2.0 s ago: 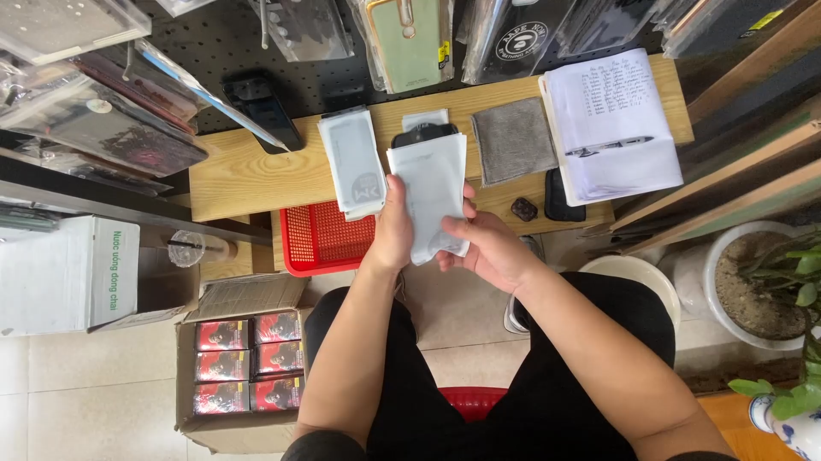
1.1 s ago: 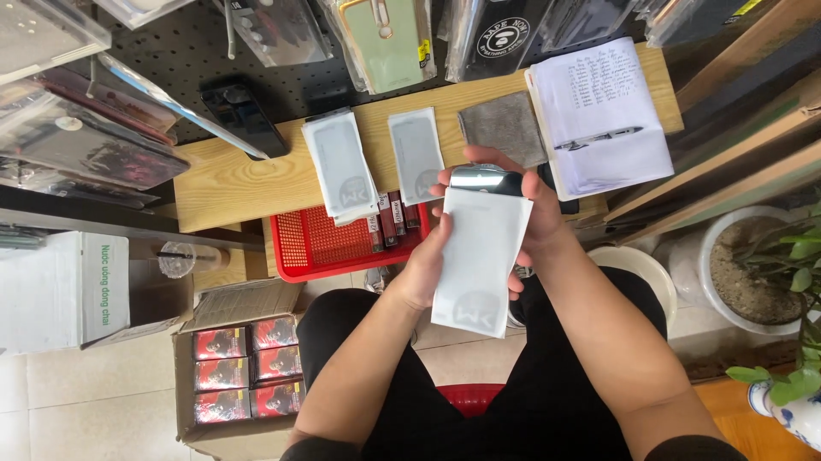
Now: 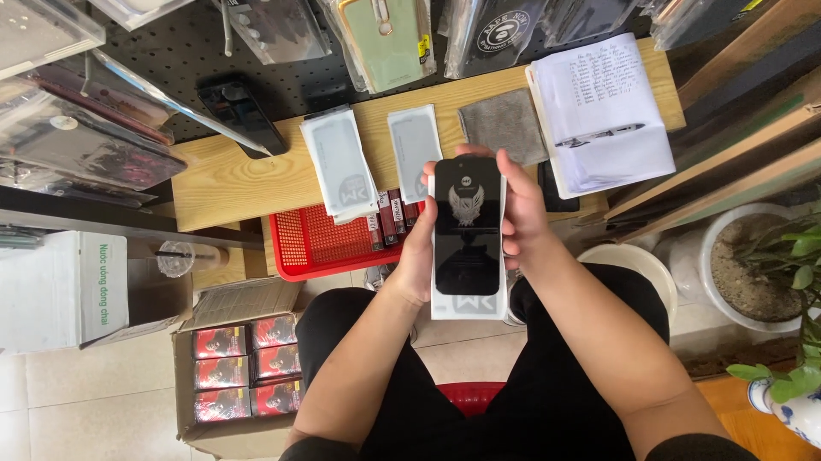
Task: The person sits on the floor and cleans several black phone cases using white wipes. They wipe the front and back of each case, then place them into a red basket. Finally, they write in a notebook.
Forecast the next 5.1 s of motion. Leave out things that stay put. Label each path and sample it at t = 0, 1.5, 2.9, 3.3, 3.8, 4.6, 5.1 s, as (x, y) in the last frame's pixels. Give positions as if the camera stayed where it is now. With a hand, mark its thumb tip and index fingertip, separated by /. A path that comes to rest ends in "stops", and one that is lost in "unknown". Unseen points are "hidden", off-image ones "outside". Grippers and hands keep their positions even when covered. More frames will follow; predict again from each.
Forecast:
white paper sleeve: (467, 279) (400, 217) (410, 226) (361, 211) (399, 221) (367, 214) (387, 175)
black screen protector with eagle logo: (467, 225) (412, 216) (441, 233) (386, 203) (430, 223) (397, 206) (420, 220)
left hand: (433, 192)/(493, 199) (369, 178)/(422, 166) (415, 187)/(461, 189) (332, 163)/(401, 152) (380, 179)/(432, 172) (354, 170)/(422, 166) (380, 170)/(445, 169)
right hand: (521, 135)/(484, 124) (425, 272)/(396, 225) (465, 214)/(448, 153) (409, 329)/(371, 283) (437, 246)/(405, 200) (405, 332)/(369, 284) (423, 273)/(392, 229)

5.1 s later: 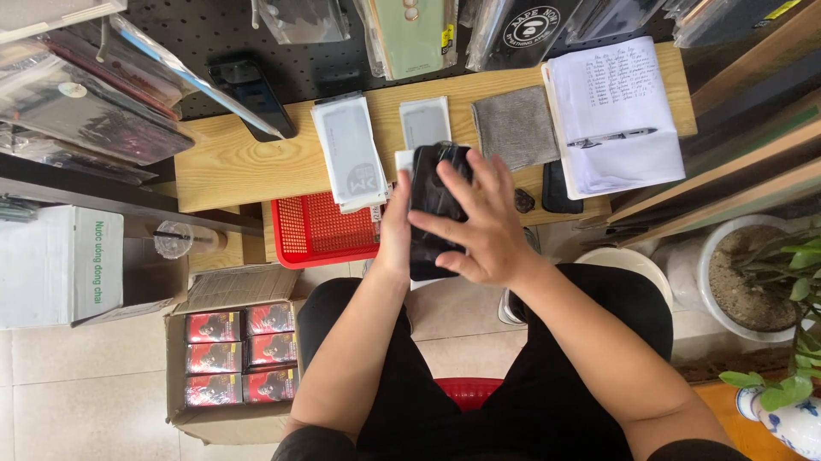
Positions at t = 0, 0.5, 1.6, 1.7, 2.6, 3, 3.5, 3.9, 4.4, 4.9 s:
white paper sleeve: (405, 164) (442, 185) (425, 212) (424, 212) (389, 216) (385, 209) (392, 220) (414, 207) (449, 210) (447, 201)
black screen protector with eagle logo: (436, 211) (465, 229) (408, 190) (403, 188) (390, 178) (374, 177) (397, 181) (433, 195) (470, 219) (485, 212)
left hand: (399, 158)/(463, 161) (458, 183)/(479, 172) (374, 155)/(423, 146) (365, 156)/(417, 142) (335, 154)/(357, 123) (317, 154)/(350, 119) (346, 150)/(373, 122) (414, 165)/(409, 127) (489, 214)/(467, 140) (474, 195)/(450, 134)
right hand: (437, 265)/(406, 220) (471, 219)/(456, 159) (462, 247)/(431, 190) (459, 252)/(426, 195) (431, 287)/(401, 238) (453, 262)/(431, 206) (439, 292)/(412, 242) (460, 271)/(422, 228) (485, 208)/(462, 172) (505, 167)/(491, 135)

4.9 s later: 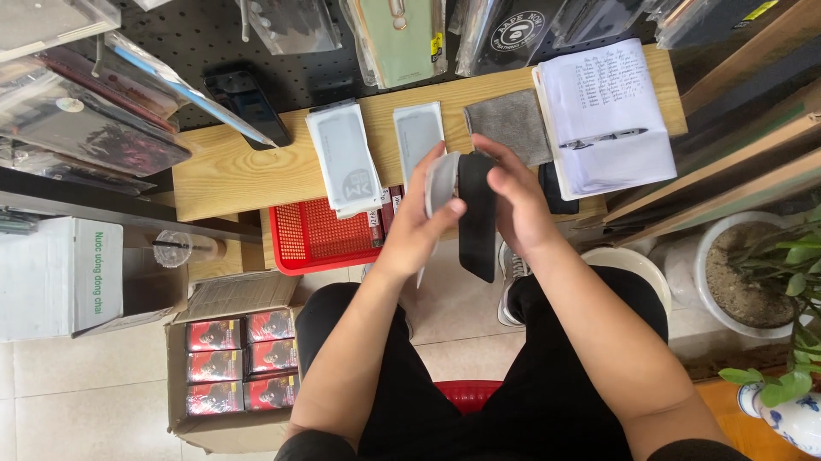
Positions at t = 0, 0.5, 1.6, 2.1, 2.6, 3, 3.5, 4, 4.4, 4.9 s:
white paper sleeve: (439, 205) (423, 201) (445, 190) (450, 195) (451, 201) (454, 205) (455, 193) (445, 241) (453, 249) (452, 227)
black screen protector with eagle logo: (477, 215) (511, 206) (516, 204) (510, 207) (506, 212) (506, 215) (517, 200) (533, 184) (529, 164) (504, 179)
left hand: (464, 199)/(440, 139) (414, 161)/(430, 178) (445, 193)/(438, 198) (438, 195)/(448, 194) (442, 199)/(452, 197) (446, 207)/(451, 203) (443, 207)/(445, 204) (450, 194)/(457, 188) (460, 204)/(462, 200) (464, 205)/(471, 200)
right hand: (495, 170)/(482, 139) (563, 154)/(491, 136) (538, 179)/(505, 128) (525, 186)/(498, 132) (525, 197)/(496, 137) (523, 192)/(497, 134) (536, 153)/(514, 121) (575, 122)/(536, 108) (604, 120)/(572, 114) (584, 123)/(572, 125)

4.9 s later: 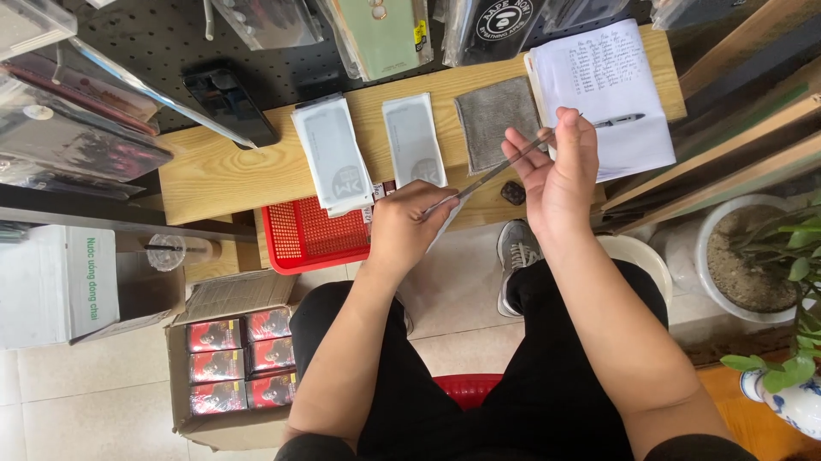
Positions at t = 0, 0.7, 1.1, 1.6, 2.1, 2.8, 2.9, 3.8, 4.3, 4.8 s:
white paper sleeve: (441, 224) (440, 238) (437, 237) (446, 227) (393, 210) (458, 210) (458, 214) (319, 156) (329, 152) (329, 151)
black screen protector with eagle logo: (494, 173) (453, 174) hidden hidden hidden hidden hidden hidden hidden hidden
left hand: (453, 201)/(460, 195) (453, 188)/(454, 189) (448, 188)/(446, 186) (458, 203)/(454, 189) (334, 155)/(359, 169) (445, 182)/(438, 203) (448, 186)/(439, 205) (317, 141)/(294, 145) (332, 147)/(296, 139) (340, 143)/(313, 132)
right hand: (575, 112)/(563, 114) (454, 185)/(453, 154) (455, 207)/(450, 183) (459, 197)/(455, 177) (405, 260)/(408, 271) (475, 147)/(470, 193) (493, 139)/(488, 179) (416, 214)/(416, 214) (426, 176)/(446, 180) (445, 176)/(449, 177)

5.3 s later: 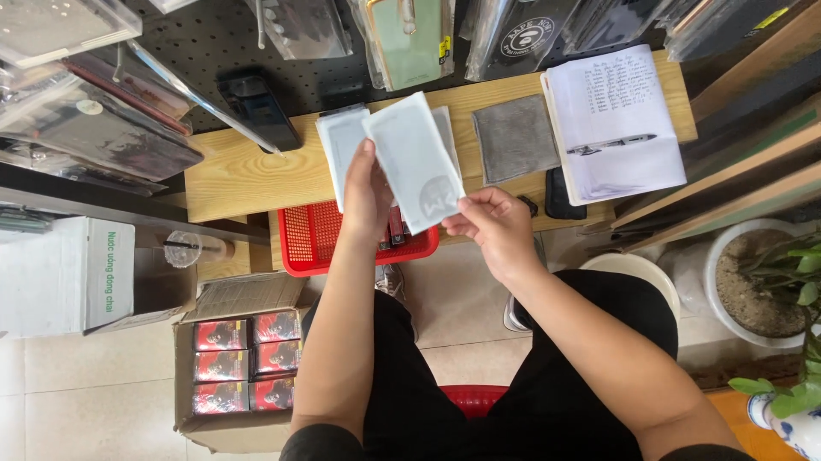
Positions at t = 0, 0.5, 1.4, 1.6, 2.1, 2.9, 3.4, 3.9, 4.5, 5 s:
white paper sleeve: (414, 163) (421, 191) (474, 230) (505, 254) (517, 277) (480, 274) (470, 242) (451, 230) (390, 211) (405, 211)
black screen protector with eagle logo: hidden hidden (473, 151) (505, 176) (568, 152) (486, 222) (471, 228) (452, 220) (404, 197) (426, 206)
left hand: (372, 135)/(385, 127) (368, 160)/(457, 160) (485, 182)/(500, 194) (507, 215)/(529, 212) (504, 261)/(549, 246) (460, 186)/(514, 196) (437, 174)/(500, 188) (421, 179)/(468, 178) (359, 160)/(431, 153) (389, 168)/(445, 164)
right hand: (459, 202)/(462, 200) (424, 231)/(429, 244) (517, 170)/(483, 138) (549, 176)/(483, 142) (654, 103)/(597, 75) (539, 142)/(492, 128) (514, 178)/(489, 134) (472, 222)/(453, 165) (418, 297)/(389, 254) (430, 272)/(403, 232)

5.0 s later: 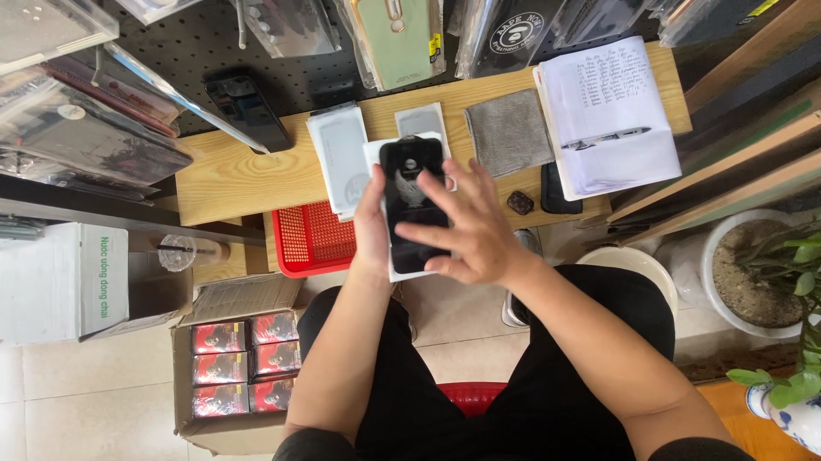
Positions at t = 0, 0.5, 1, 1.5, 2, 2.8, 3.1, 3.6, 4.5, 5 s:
white paper sleeve: (395, 211) (412, 222) (381, 210) (420, 231) (366, 177) (433, 182) (411, 175) (393, 165) (360, 202) (372, 210)
black screen protector with eagle logo: (418, 205) (443, 223) (405, 202) (451, 230) (403, 199) (455, 229) (442, 221) (430, 209) (363, 182) (362, 184)
left hand: (379, 167)/(436, 162) (417, 178)/(464, 182) (352, 152)/(430, 147) (428, 181)/(480, 181) (352, 149)/(427, 142) (439, 183)/(468, 170) (421, 178)/(462, 170) (388, 159)/(443, 153) (307, 160)/(323, 125) (303, 159)/(328, 124)
right hand: (423, 272)/(395, 232) (471, 221)/(457, 154) (413, 299)/(379, 257) (473, 212)/(461, 147) (414, 321)/(376, 278) (458, 226)/(439, 170) (471, 207)/(459, 148) (467, 210)/(448, 154) (432, 288)/(397, 240) (440, 256)/(418, 206)

